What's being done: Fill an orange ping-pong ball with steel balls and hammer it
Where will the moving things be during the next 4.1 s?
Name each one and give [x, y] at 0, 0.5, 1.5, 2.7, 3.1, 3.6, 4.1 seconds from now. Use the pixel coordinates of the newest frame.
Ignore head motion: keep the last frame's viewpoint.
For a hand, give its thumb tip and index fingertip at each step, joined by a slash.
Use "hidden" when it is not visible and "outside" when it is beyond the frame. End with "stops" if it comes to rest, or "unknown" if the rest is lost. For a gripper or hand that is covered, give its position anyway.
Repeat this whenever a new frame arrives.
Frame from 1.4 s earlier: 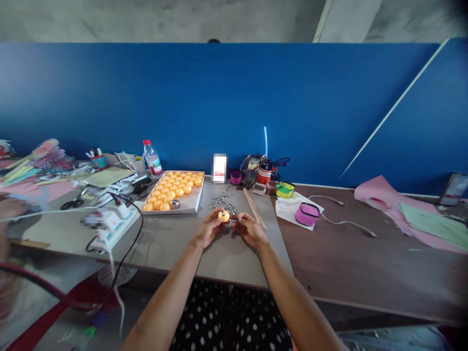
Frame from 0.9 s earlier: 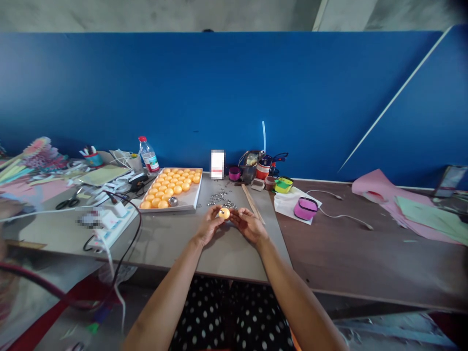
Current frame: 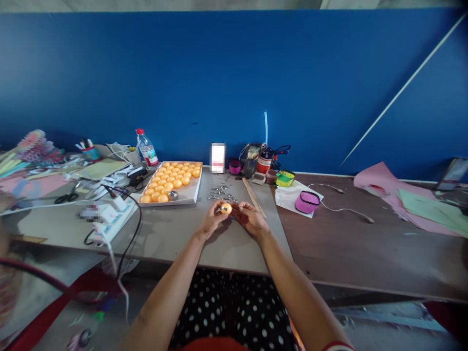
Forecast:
right hand: [239, 208]/[242, 207] [242, 208]/[244, 207] [243, 207]/[246, 207] [233, 211]/[234, 211] [233, 211]/[233, 210] [231, 211]/[231, 211] [231, 213]/[231, 215]

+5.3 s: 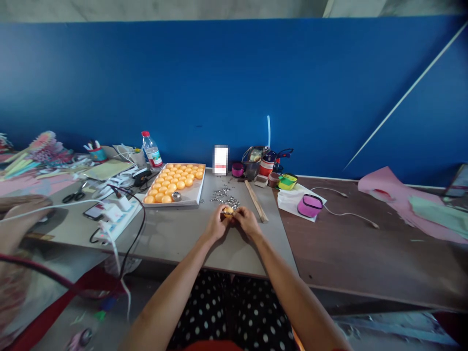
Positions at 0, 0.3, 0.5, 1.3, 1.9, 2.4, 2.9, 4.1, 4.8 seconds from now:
right hand: [234, 212]/[237, 214] [241, 212]/[239, 206] [237, 216]/[233, 210] [245, 208]/[240, 208] [236, 211]/[237, 209] [235, 212]/[236, 211] [235, 212]/[235, 213] [235, 211]/[237, 212] [243, 213]/[241, 215]

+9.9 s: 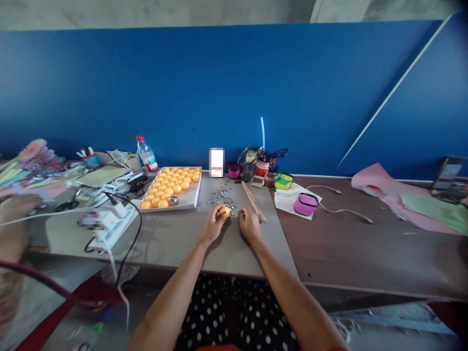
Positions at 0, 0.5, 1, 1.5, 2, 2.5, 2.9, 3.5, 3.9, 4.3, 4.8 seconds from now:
right hand: [241, 213]/[238, 215] [236, 210]/[235, 209] [232, 215]/[232, 216] [231, 214]/[232, 216] [231, 215]/[233, 218] [238, 210]/[236, 211] [236, 218]/[235, 215] [236, 217]/[234, 218] [240, 213]/[236, 214] [240, 212]/[236, 214] [235, 212]/[234, 210]

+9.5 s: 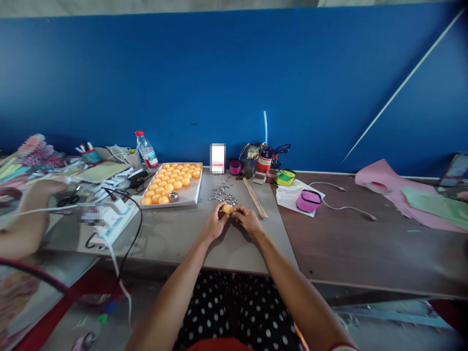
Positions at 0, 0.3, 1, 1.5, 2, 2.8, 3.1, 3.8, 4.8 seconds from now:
orange ping-pong ball: [227, 209] [227, 209] [226, 209] [226, 209] [217, 203] [216, 204] [215, 204] stops
wooden-handled hammer: [254, 198] [254, 198] [254, 198] [254, 198] [254, 198] [263, 175] [263, 199] [247, 221] [256, 220]
left hand: [230, 215]/[227, 205] [229, 215]/[227, 205] [228, 215]/[227, 206] [230, 215]/[228, 206] [221, 205]/[216, 199] [219, 205]/[214, 200] [220, 206]/[214, 200] [216, 203]/[210, 201] [215, 203]/[212, 203]
right hand: [233, 213]/[232, 212] [233, 214]/[231, 214] [232, 214]/[232, 213] [232, 213]/[233, 214] [259, 210]/[260, 204] [253, 201]/[254, 194] [255, 199]/[255, 201] [239, 215]/[234, 200] [249, 206]/[245, 211]

